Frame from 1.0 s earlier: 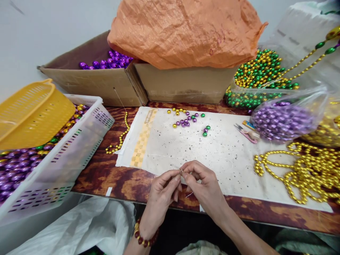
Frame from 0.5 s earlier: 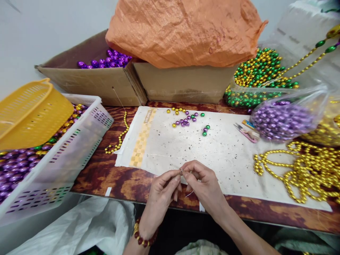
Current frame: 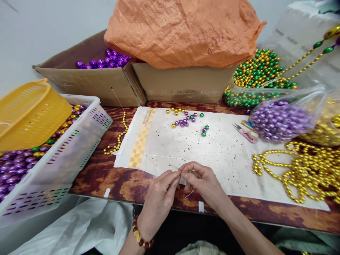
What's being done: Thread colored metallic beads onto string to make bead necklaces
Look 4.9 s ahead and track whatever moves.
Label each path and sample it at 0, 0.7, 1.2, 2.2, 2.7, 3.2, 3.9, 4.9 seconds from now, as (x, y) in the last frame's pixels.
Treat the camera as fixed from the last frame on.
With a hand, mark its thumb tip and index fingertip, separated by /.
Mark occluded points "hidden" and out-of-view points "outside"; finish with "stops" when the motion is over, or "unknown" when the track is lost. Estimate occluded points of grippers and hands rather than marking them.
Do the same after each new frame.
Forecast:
long beading needle with string: (178, 171) (189, 172) (189, 175) (186, 175) (190, 169) (238, 175) (228, 153) (210, 151)
strand of small gold beads: (121, 136) (121, 136) (121, 136) (121, 136) (121, 136) (126, 140) (137, 134) (137, 134)
small green bead: (203, 134) (203, 134) (203, 134) (203, 134) (203, 134) (203, 134) hidden (198, 128)
left hand: (179, 180)/(185, 179) (184, 181)/(189, 174) (183, 180)/(188, 178) (180, 181)/(185, 174) (184, 176)/(192, 169) (228, 181)/(232, 187) (206, 131)/(202, 132) (198, 127)/(196, 126)
right hand: (184, 172)/(182, 176) (199, 159)/(196, 166) (194, 167)/(192, 177) (237, 153)/(235, 157) unknown

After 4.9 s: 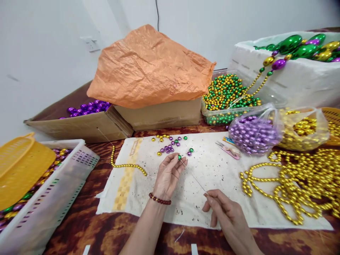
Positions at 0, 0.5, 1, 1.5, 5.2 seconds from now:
small green bead: (180, 157) (199, 178) hidden hidden hidden
left hand: (179, 157)/(178, 154) (176, 177)/(178, 171) (51, 254)/(69, 232) outside unknown
right hand: (209, 196)/(205, 201) (201, 184)/(199, 185) unknown

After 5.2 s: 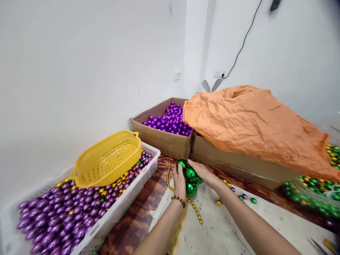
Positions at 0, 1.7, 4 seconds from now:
large green bead: (182, 166) (189, 171) (189, 171)
right hand: (189, 162)/(183, 163) (169, 125)/(171, 124) (167, 116)/(166, 121)

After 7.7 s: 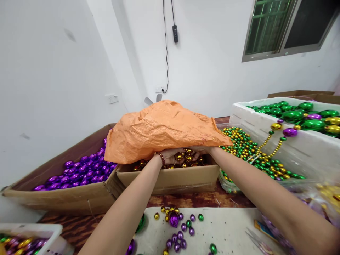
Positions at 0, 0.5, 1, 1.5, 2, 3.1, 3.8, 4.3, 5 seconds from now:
handful of large gold beads: (182, 156) (183, 155) (187, 172) (127, 247) outside stops

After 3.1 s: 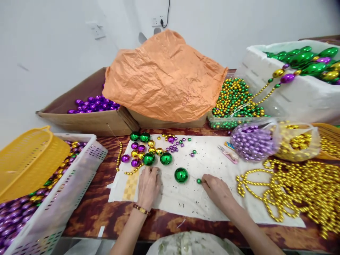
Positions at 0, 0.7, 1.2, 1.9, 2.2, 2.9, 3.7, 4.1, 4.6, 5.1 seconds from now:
long beading needle with string: (195, 178) (224, 167) (213, 158) (191, 176) (174, 164) (168, 169) (182, 173) (178, 181) (177, 182) (175, 178)
strand of small gold beads: (119, 166) (132, 167) (121, 173) stops
small green bead: (199, 181) (222, 178) (215, 170) (196, 186) (179, 173) (173, 175) (187, 182) (187, 194) (185, 195) (181, 189)
large purple bead: (135, 163) (135, 163) (135, 163) (135, 163) (135, 163) (140, 169) (164, 163) (163, 159) (161, 157) (166, 162)
left hand: (158, 175)/(160, 171) (138, 202)/(139, 203) (148, 212)/(152, 212) (175, 179)/(179, 173) (154, 170)/(156, 165) (136, 170)/(139, 163) (167, 168)/(165, 155) (163, 160)/(161, 151) (158, 156)/(159, 148) (166, 166)/(164, 155)
right hand: (207, 181)/(205, 185) (222, 183)/(220, 182) (217, 176)/(217, 177) (200, 190)/(200, 195) (183, 174)/(183, 179) (178, 178)/(178, 182) (191, 186)/(190, 192) (192, 197)/(193, 207) (189, 197)/(190, 208) (186, 192)/(185, 201)

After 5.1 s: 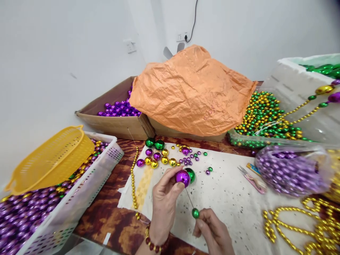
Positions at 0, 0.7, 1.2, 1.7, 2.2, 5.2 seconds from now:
long beading needle with string: (190, 198) (206, 182) (202, 184) (203, 185) (203, 189) hidden
small green bead: (195, 213) (212, 207) (211, 208) (215, 210) (218, 217) hidden
large purple bead: (182, 178) (209, 195) (206, 196) (208, 197) (209, 202) (135, 206)
left hand: (182, 183)/(180, 170) (192, 185)/(197, 177) (183, 163)/(182, 160) (190, 160)/(195, 158) (193, 166)/(198, 164) (172, 191)/(164, 193)
right hand: (200, 218)/(198, 228) (215, 212)/(212, 218) (216, 213)/(214, 220) (221, 216)/(218, 223) (226, 225)/(224, 234) (291, 214)/(284, 199)

